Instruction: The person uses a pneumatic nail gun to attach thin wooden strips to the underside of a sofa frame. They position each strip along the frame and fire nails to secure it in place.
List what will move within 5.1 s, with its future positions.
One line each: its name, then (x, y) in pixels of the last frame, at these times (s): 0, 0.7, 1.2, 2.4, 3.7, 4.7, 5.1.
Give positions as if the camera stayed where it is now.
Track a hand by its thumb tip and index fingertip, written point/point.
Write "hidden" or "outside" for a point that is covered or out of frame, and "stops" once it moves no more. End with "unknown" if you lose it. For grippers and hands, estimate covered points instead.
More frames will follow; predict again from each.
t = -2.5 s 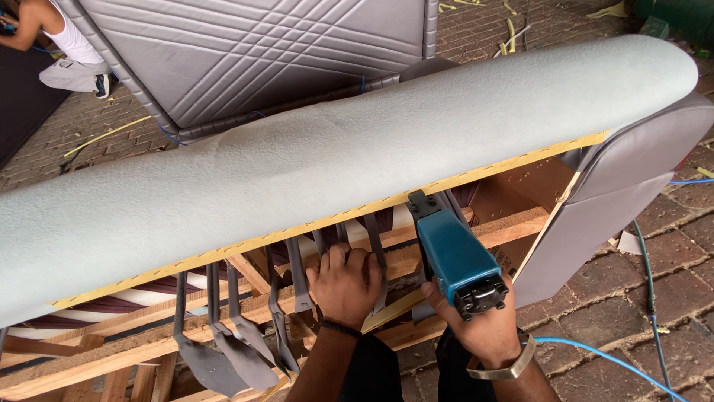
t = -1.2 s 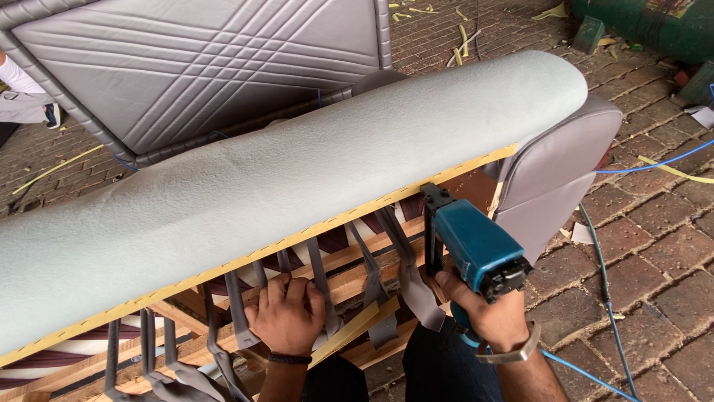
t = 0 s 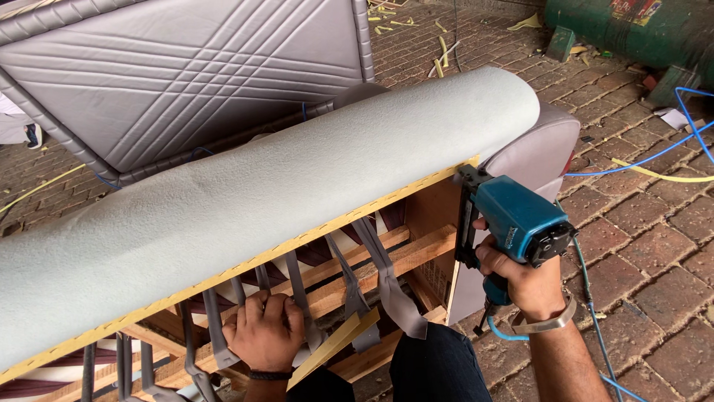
teal pneumatic nail gun: (513, 223) (431, 264) (371, 249) (371, 220) (228, 340) (165, 329) (173, 340)
thin yellow wooden strip: (324, 351) (343, 339) (258, 348) outside outside outside outside
left hand: (286, 300)/(282, 301) (347, 338)/(343, 327) (260, 374)/(251, 367) outside (10, 363)/(5, 337) (6, 356)/outside outside
right hand: (482, 254)/(488, 216) (425, 300)/(428, 281) (371, 278)/(373, 275) (367, 261)/(370, 248) (205, 376)/(226, 353) (147, 377)/(163, 347) (153, 379)/(174, 364)

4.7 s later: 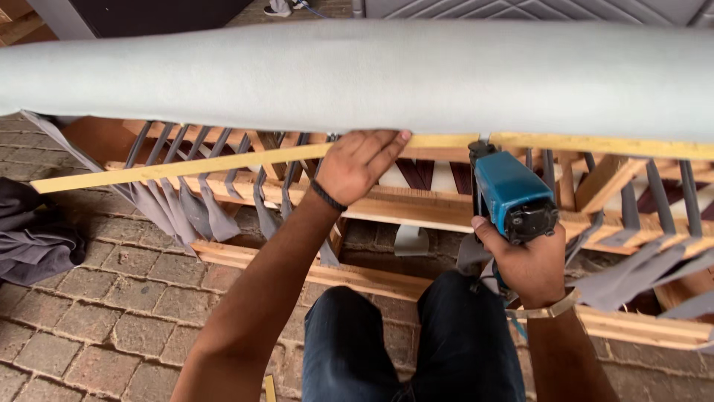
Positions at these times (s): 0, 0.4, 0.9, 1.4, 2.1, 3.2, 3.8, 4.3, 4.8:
teal pneumatic nail gun: (511, 195) (503, 208) (497, 206) (494, 212) (500, 205) (478, 203) (449, 200) (433, 193) (418, 194)
thin yellow wooden strip: (257, 159) (263, 148) (267, 150) (282, 142) (270, 147) (268, 157) (262, 154) (271, 154) (272, 131)
left hand: (392, 152)/(408, 132) (394, 148)/(415, 124) (406, 158)/(419, 137) (426, 153)/(443, 137) (421, 154)/(444, 136) (374, 148)/(389, 130) (377, 149)/(395, 130) (373, 147)/(391, 128) (338, 139)/(346, 126)
right hand: (477, 225)/(492, 210) (472, 230)/(486, 228) (468, 225)/(482, 226) (467, 229)/(482, 229) (465, 224)/(477, 227) (447, 223)/(462, 223) (430, 219)/(444, 208) (418, 213)/(433, 197) (401, 217)/(415, 197)

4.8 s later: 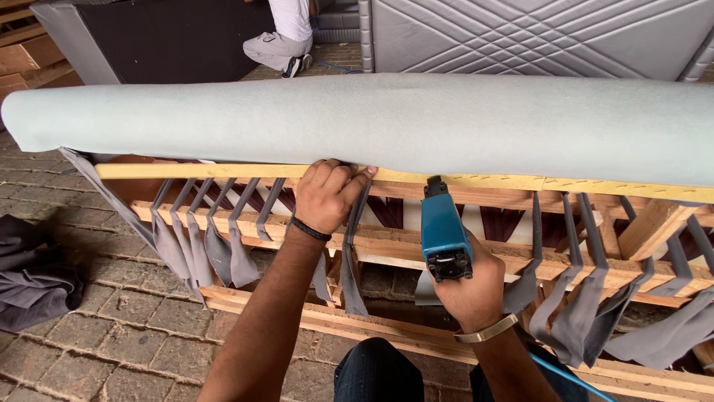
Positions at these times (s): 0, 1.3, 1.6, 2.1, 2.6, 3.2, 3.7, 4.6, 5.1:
teal pneumatic nail gun: (444, 231) (394, 224) (399, 229) (405, 231) (402, 231) (379, 236) (403, 237) (423, 263) (433, 253)
thin yellow wooden strip: (307, 172) (323, 173) (323, 174) (307, 196) stops
thin yellow wooden strip: hidden hidden hidden outside outside outside (248, 356) (149, 251) (123, 229)
left hand: (364, 179)/(372, 167) (372, 176)/(368, 171) (367, 173)/(366, 168) (288, 371)/(281, 356) outside outside (229, 357)/(220, 352) (192, 240)/(200, 225) (230, 235)/(237, 234)
right hand: (428, 255)/(441, 234) (394, 256)/(407, 218) (404, 255)/(411, 224) (404, 259)/(410, 254) (389, 267)/(399, 262) (382, 273)/(390, 248) (399, 269)/(401, 254) (413, 300)/(429, 302) (421, 289)/(441, 296)

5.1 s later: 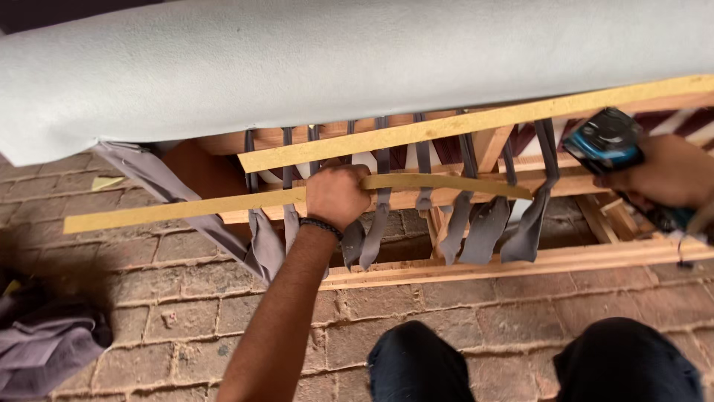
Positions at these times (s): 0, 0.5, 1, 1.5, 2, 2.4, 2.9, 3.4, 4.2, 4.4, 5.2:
teal pneumatic nail gun: (608, 145) (571, 133) (574, 141) (585, 139) (578, 137) (615, 124) (590, 121) (581, 130) (649, 172) (666, 163) (672, 154)
thin yellow wooden strip: (301, 194) (291, 196) (313, 191) (336, 187) (340, 190) (313, 181) (275, 177) (340, 167) (429, 134) stops
left hand: (359, 185)/(365, 182) (361, 184)/(366, 179) (354, 186)/(358, 184) (361, 190)/(359, 184) (369, 185)/(366, 180) (313, 181)/(316, 176) (351, 164)/(340, 138) (408, 149)/(395, 128) (511, 100)/(537, 77) (500, 105)/(528, 82) (549, 98)/(567, 84)
right hand: (599, 185)/(626, 185) (576, 176)/(590, 166) (591, 166)/(601, 155) (606, 161)/(609, 154) (597, 162)/(604, 152) (626, 159)/(652, 159) (602, 158)/(613, 147) (586, 162)/(592, 145) (600, 192)/(616, 179) (611, 182)/(625, 175) (619, 177)/(629, 172)

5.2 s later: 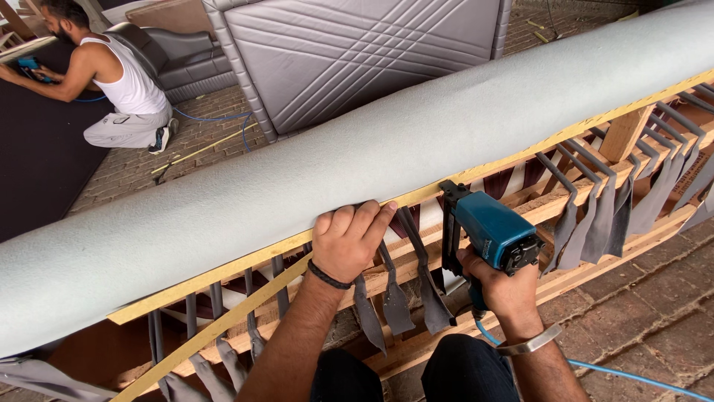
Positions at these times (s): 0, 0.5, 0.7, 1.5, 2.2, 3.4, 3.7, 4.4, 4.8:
teal pneumatic nail gun: (491, 231) (492, 227) (489, 227) (462, 234) (430, 246) (368, 258) (351, 261) (303, 280) (284, 286)
left hand: (381, 211)/(389, 200) (377, 212)/(388, 199) (377, 211)/(386, 198) (370, 214)/(377, 201) (321, 230)/(324, 217) (220, 256)/(226, 243) (227, 247)/(226, 242) (186, 271)/(189, 262) (163, 277)/(170, 267)
right hand: (463, 256)/(469, 250) (462, 252)/(465, 247) (460, 249)/(464, 240) (435, 258)/(443, 241) (404, 269)/(414, 251) (347, 283)/(356, 286) (333, 289)/(343, 294) (284, 304)/(296, 302) (270, 309)/(284, 309)

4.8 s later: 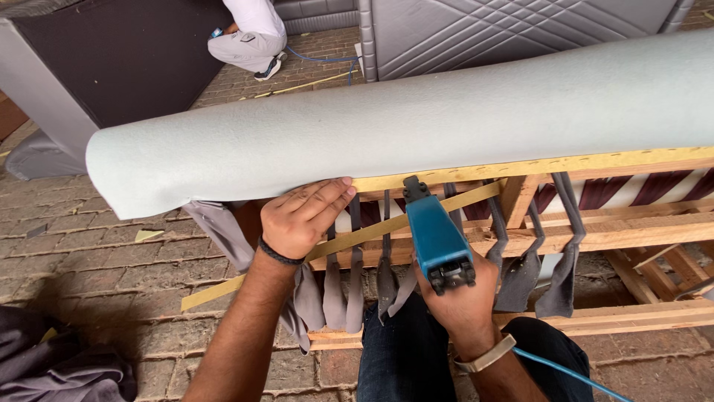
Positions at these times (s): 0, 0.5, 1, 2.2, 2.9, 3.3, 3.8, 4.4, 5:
teal pneumatic nail gun: (437, 237) (420, 241) (376, 243) (343, 248) (402, 242) (422, 242) (490, 232) (526, 239) (531, 233)
left hand: (340, 197)/(350, 189) (333, 201)/(339, 193) (297, 184)/(314, 176) (242, 128)/(235, 105) (238, 129)/(234, 105) (227, 142)/(225, 117) (393, 234)/(393, 221) (388, 229)/(386, 212) (410, 231)/(407, 219)
right hand: (419, 254)/(432, 258) (400, 257)/(412, 246) (363, 265)/(376, 237) (324, 266)/(348, 228) (381, 259)/(400, 234) (398, 257)/(414, 247) (460, 250)/(467, 254) (492, 255)/(500, 258) (522, 260)/(527, 252)

